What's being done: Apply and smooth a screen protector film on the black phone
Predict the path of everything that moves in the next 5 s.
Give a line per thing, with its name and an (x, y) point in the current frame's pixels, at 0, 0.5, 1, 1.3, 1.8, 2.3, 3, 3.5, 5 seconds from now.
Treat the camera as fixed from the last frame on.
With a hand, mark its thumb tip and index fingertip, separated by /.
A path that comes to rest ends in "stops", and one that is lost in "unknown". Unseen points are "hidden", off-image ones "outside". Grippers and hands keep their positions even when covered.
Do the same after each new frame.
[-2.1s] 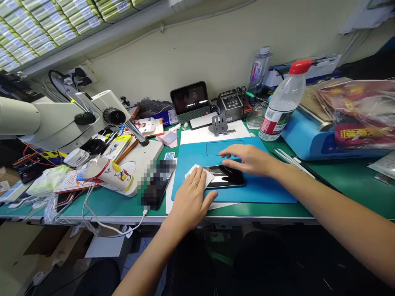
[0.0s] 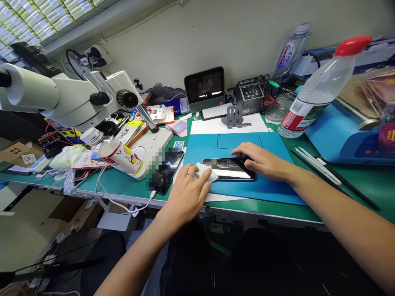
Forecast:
white cleaning wipe: (206, 172) (203, 173) (205, 171) (202, 173) (205, 172) (205, 175) (209, 173) (206, 169) (233, 160)
left hand: (208, 181)/(211, 170) (206, 182)/(210, 171) (207, 181)/(211, 170) (206, 183)/(210, 171) (208, 185)/(212, 172) (210, 189)/(214, 174) (213, 186)/(216, 173) (207, 177)/(210, 167) (258, 175)/(237, 156)
right hand: (243, 162)/(229, 157) (244, 161)/(229, 156) (244, 160)/(228, 156) (246, 159)/(228, 155) (248, 158)/(228, 155) (250, 157)/(229, 155) (249, 157)/(228, 155) (257, 152)/(229, 154) (262, 147)/(230, 151)

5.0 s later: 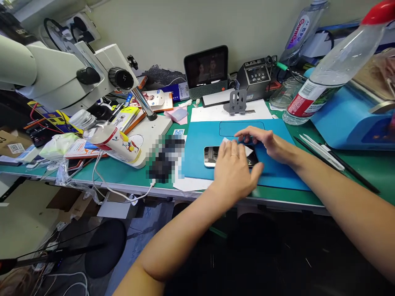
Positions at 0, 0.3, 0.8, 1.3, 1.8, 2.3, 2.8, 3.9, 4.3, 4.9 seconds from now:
white cleaning wipe: (236, 148) (246, 149) (213, 159) (213, 155) (245, 149) (214, 157) (228, 150) (248, 150) (250, 162) (207, 170)
left hand: (262, 163)/(240, 144) (281, 172)/(251, 146) (242, 185)/(221, 159) (235, 169)/(215, 149) (283, 172)/(250, 145) (239, 181)/(221, 157) (260, 167)/(232, 146) (289, 174)/(253, 146) (290, 193)/(256, 158) (224, 186)/(208, 163)
right hand: (271, 133)/(233, 139) (274, 133)/(235, 138) (271, 133)/(236, 139) (269, 129)/(241, 141) (250, 131)/(248, 139) stops

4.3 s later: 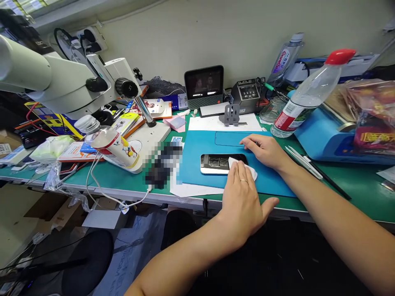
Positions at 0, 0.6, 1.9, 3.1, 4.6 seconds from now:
white cleaning wipe: (242, 168) (203, 175) (229, 166) (238, 159) (211, 165)
left hand: (277, 197)/(247, 165) (218, 190)/(204, 168) (257, 193)/(235, 165) (272, 183)/(246, 156) (235, 187)/(217, 163)

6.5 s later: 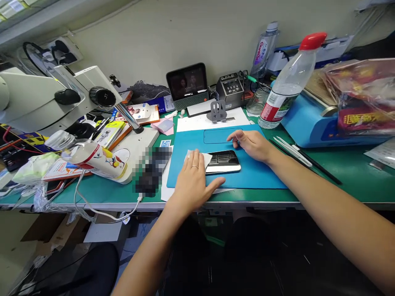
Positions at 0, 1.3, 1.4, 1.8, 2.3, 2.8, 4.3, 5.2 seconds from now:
white cleaning wipe: (198, 159) (225, 154) (221, 156) (224, 156) (201, 164) (225, 158) (225, 155) (187, 152)
left hand: (228, 180)/(204, 155) (266, 162)/(229, 148) (263, 162)/(227, 148) (257, 159)/(226, 140) (222, 167)/(200, 149) (254, 163)/(227, 143) (263, 165)/(232, 142) (188, 140)/(197, 139)
right hand: (236, 132)/(227, 144) (238, 129)/(228, 142) (238, 129)/(228, 142) (238, 130)/(231, 145) (236, 131)/(227, 144) (241, 128)/(229, 142) (246, 128)/(229, 141) (228, 143)/(231, 122)

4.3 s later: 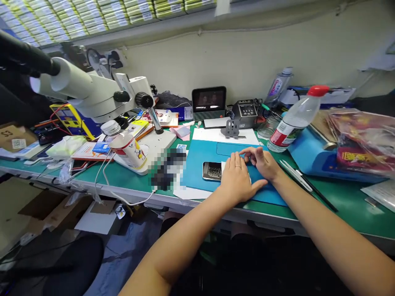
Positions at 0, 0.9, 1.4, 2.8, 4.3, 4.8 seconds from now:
white cleaning wipe: (233, 167) (200, 158) (212, 152) (220, 151) stops
clear screen protector with black border: (235, 149) (235, 150) (233, 148) (228, 158) (223, 169) (224, 170)
left hand: (267, 181)/(241, 157) (203, 148)/(211, 148) (213, 157)/(217, 156) (218, 178)/(220, 155) (209, 178)/(209, 162) (208, 178)/(209, 162)
right hand: (257, 146)/(238, 155) (237, 157)/(243, 139) (238, 155)/(241, 143) (242, 147)/(230, 148) (240, 184)/(235, 164) (241, 184)/(234, 164)

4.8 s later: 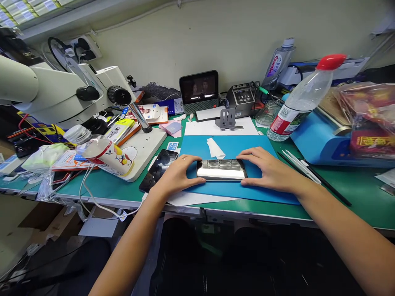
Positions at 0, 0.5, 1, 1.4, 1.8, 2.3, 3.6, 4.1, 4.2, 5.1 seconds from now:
right hand: (241, 183)/(233, 160) (241, 183)/(233, 159) (242, 183)/(234, 157) (242, 182)/(234, 156) (244, 180)/(235, 156) (244, 179)/(235, 156) (242, 180)/(232, 161) (240, 181)/(231, 161) (240, 182)/(231, 161) (242, 163)/(244, 166)

